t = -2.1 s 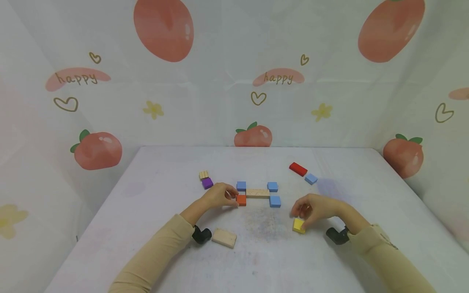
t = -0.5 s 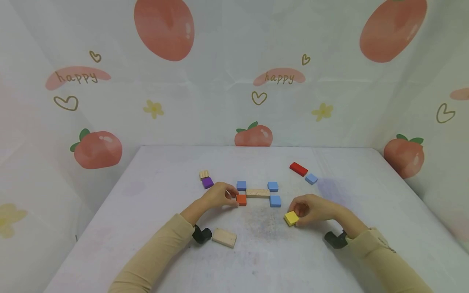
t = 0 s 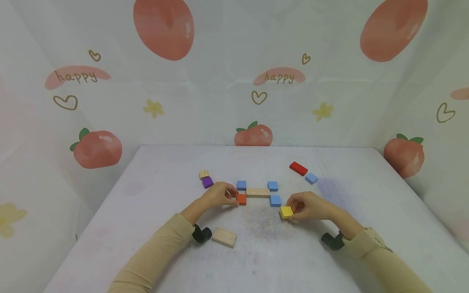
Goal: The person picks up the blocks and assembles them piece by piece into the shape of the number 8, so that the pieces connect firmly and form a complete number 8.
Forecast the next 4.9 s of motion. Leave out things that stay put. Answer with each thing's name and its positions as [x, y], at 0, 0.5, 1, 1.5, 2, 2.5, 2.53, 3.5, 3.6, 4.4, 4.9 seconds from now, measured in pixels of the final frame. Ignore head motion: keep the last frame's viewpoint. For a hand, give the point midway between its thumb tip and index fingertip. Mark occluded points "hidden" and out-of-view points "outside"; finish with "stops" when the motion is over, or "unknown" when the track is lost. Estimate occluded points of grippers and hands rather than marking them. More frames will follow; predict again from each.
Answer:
yellow square block: [286, 212] [281, 211] [278, 212] stops
left hand: [236, 201] [236, 201] [236, 201] [236, 201] [236, 201] [236, 201] [236, 201] [236, 201] [236, 201] [210, 184] [202, 184]
right hand: [289, 216] [284, 215] [280, 216] stops

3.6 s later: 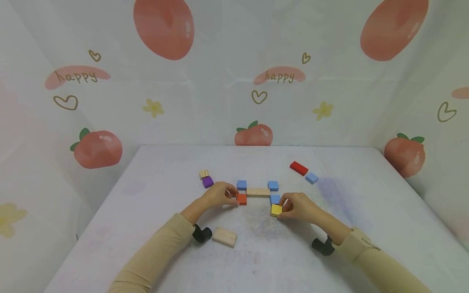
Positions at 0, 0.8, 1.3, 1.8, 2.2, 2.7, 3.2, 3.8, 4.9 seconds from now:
purple square block: [207, 181] [207, 181] [207, 181] [208, 181] [208, 182] [209, 184] [213, 185] [224, 193] [240, 207]
left hand: [236, 201] [210, 184] [202, 184] [201, 185] [201, 186] [202, 187] [206, 187] [217, 196] [234, 210]

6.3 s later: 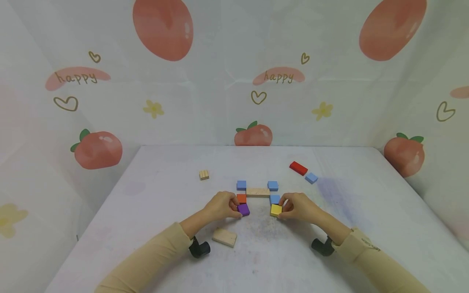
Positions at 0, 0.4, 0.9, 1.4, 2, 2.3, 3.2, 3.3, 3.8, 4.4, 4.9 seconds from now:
right hand: [278, 214] [278, 215] [278, 215] [278, 215] [278, 214] [278, 214] [278, 211] [276, 211] [252, 224] [233, 238] [230, 242]

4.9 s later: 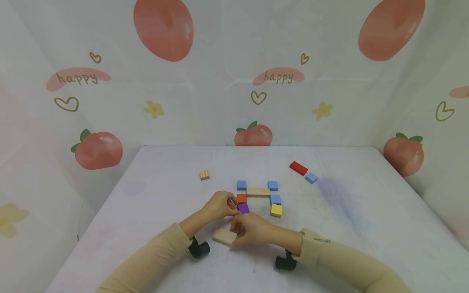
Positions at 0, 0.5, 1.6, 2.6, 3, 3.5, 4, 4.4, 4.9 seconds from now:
wide plain wooden rectangular block: [225, 237] [226, 237] [256, 218] [260, 216] stops
right hand: [230, 242] [232, 242] [262, 222] [266, 219] stops

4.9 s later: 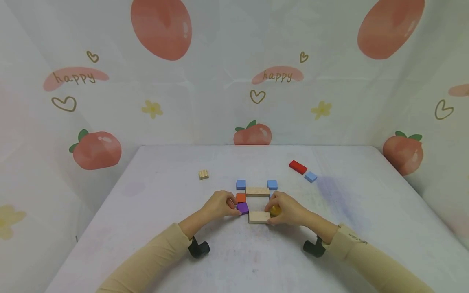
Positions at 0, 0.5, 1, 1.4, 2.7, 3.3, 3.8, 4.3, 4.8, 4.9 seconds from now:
left hand: [237, 212] [236, 212] [236, 212] [236, 212] [237, 212] [235, 201] stops
right hand: [265, 219] [277, 211] [278, 213] [277, 213] [277, 212] [281, 203] [285, 197] [297, 182] [310, 172] [311, 173]

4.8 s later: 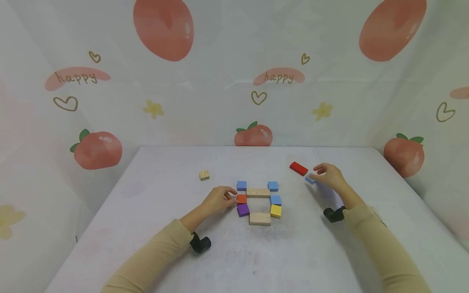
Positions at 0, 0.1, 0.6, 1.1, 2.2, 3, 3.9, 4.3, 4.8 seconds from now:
light blue square block: [310, 179] [310, 179] [311, 178] [311, 177] [288, 171] [274, 174] [271, 177] stops
right hand: [311, 174] [312, 175] [312, 180] [312, 180] [286, 174] [273, 175] stops

